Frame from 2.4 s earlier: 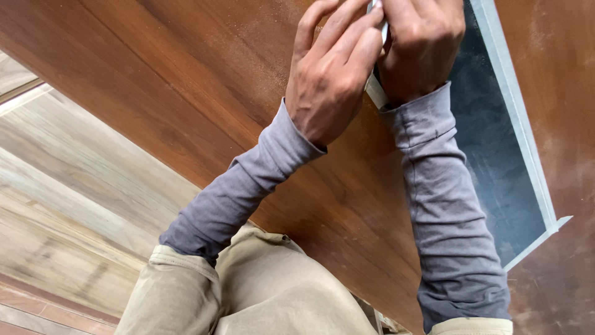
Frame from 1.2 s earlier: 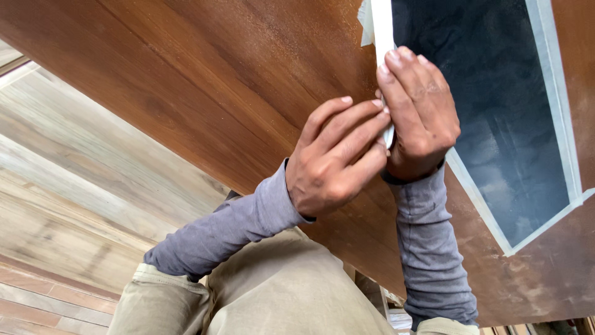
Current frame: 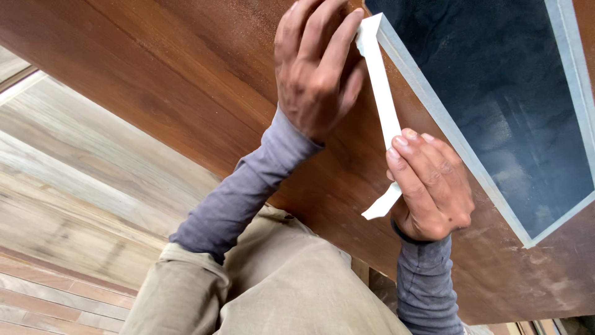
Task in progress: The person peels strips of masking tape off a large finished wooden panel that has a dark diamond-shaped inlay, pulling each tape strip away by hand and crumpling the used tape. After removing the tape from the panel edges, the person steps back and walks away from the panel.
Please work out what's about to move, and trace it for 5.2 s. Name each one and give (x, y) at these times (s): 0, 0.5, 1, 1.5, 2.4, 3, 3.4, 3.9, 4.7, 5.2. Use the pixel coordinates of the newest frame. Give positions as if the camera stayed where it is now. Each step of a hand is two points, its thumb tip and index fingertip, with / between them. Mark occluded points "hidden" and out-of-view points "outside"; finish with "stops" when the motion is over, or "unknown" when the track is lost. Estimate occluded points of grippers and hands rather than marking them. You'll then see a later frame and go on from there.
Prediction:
masking tape strip: (387, 116) (409, 100) (436, 118) (454, 153) (492, 216) (527, 202) (515, 188) (515, 206) (517, 247) (508, 265)
left hand: (354, 59)/(354, 14) (387, 73)/(386, 61) (439, 173)/(444, 161) (464, 215)/(473, 212) (457, 134)/(451, 123) (500, 188)/(506, 184) (508, 215)/(515, 213) (500, 239)/(513, 236) (515, 296)/(530, 295) (499, 226)/(513, 215)
right hand: (389, 157)/(390, 149) (404, 107)/(424, 107) (430, 93)/(434, 102) (451, 154)/(452, 159) (509, 267)/(510, 255) (559, 212)/(573, 197) (505, 178)/(518, 197) (514, 211)/(508, 210) (527, 269)/(524, 264) (522, 300)/(519, 293)

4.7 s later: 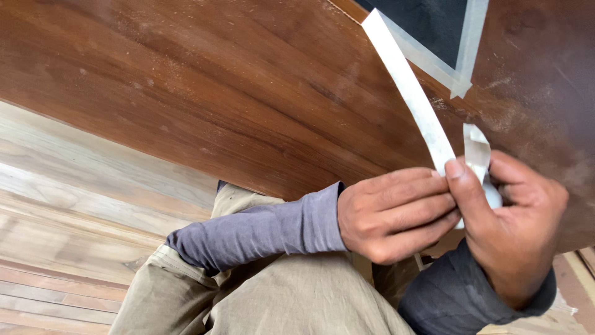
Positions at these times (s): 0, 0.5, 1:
masking tape strip: (430, 126) (439, 171) (458, 217)
left hand: (433, 215)/(454, 207) (408, 102)/(402, 62) (458, 109)/(459, 98)
right hand: (455, 163)/(455, 159) (465, 225)/(466, 216) (469, 293)/(476, 282)

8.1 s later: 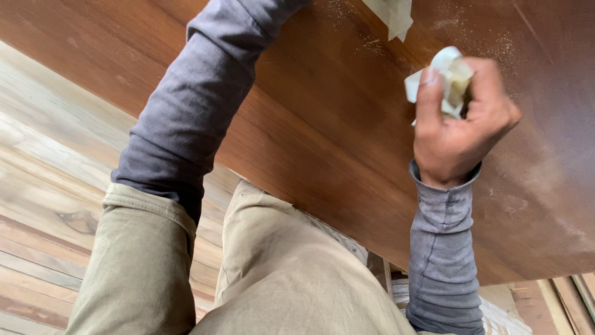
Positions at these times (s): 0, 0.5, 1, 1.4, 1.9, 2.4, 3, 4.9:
masking tape strip: (444, 84) (485, 9) outside outside hidden outside outside outside
short masking tape strip: (400, 14) (400, 14) outside outside outside outside outside outside

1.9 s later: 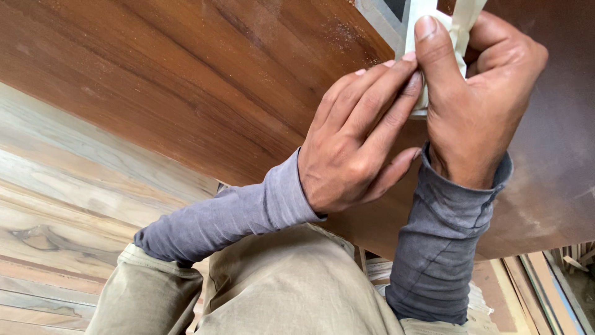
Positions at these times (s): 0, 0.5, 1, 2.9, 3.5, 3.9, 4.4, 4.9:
masking tape strip: (460, 28) (453, 101) (439, 146) (509, 68) (484, 34) (495, 44) (506, 51) (517, 47)
short masking tape strip: (416, 33) (425, 47) (420, 60) (469, 40) (449, 19) (461, 16) (468, 25) (473, 25)
left hand: (409, 150)/(411, 79) (407, 194)/(413, 135) (398, 217)/(408, 174) outside outside outside outside outside
right hand: (425, 25)/(416, 26) (428, 92)/(423, 96) (417, 135)/(415, 141) (482, 47)/(478, 69) (461, 26)/(461, 42) (471, 29)/(472, 48) (483, 24)/(483, 50) (493, 25)/(492, 47)

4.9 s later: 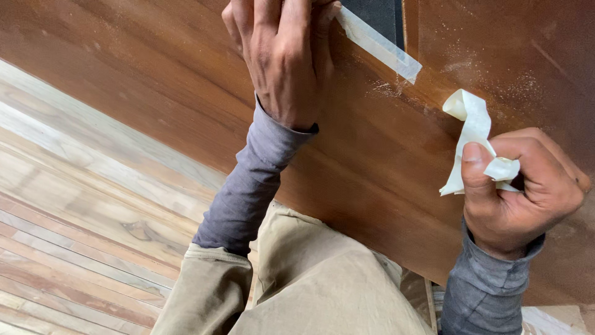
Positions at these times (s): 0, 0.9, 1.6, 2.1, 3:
masking tape strip: (502, 169) (427, 116) (407, 118) (423, 153) (401, 226)
small masking tape scrap: (379, 45) (390, 57) (397, 70) (409, 90) (413, 170)
left hand: (328, 4)/outside (380, 84)/(365, 70) (391, 120)/(385, 104) (406, 160)/(409, 136) (374, 230)/(377, 219)
right hand: (471, 149)/(481, 161) (394, 111)/(426, 97) (406, 114)/(408, 97) (417, 142)/(424, 126) (386, 202)/(401, 199)

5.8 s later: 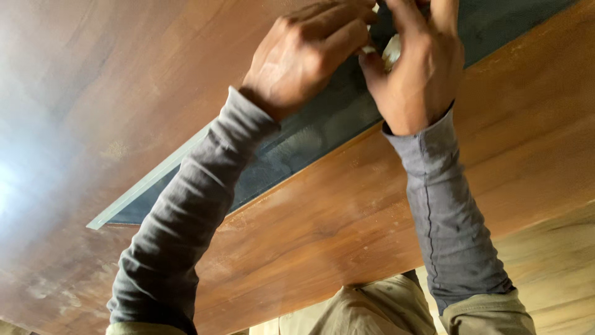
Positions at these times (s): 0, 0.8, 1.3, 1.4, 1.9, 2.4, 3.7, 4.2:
masking tape strip: (391, 50) (323, 134) (272, 182) hidden hidden hidden hidden hidden
long masking tape strip: (370, 33) (316, 63) (274, 86) (251, 101) (214, 142) (199, 175) (128, 242) (108, 270)
right hand: (374, 52)/(387, 6) (313, 128)/(322, 69) (256, 172)/(254, 114) (226, 190)/(223, 134) (146, 241)/(137, 202) (101, 266)/(86, 254) outside outside

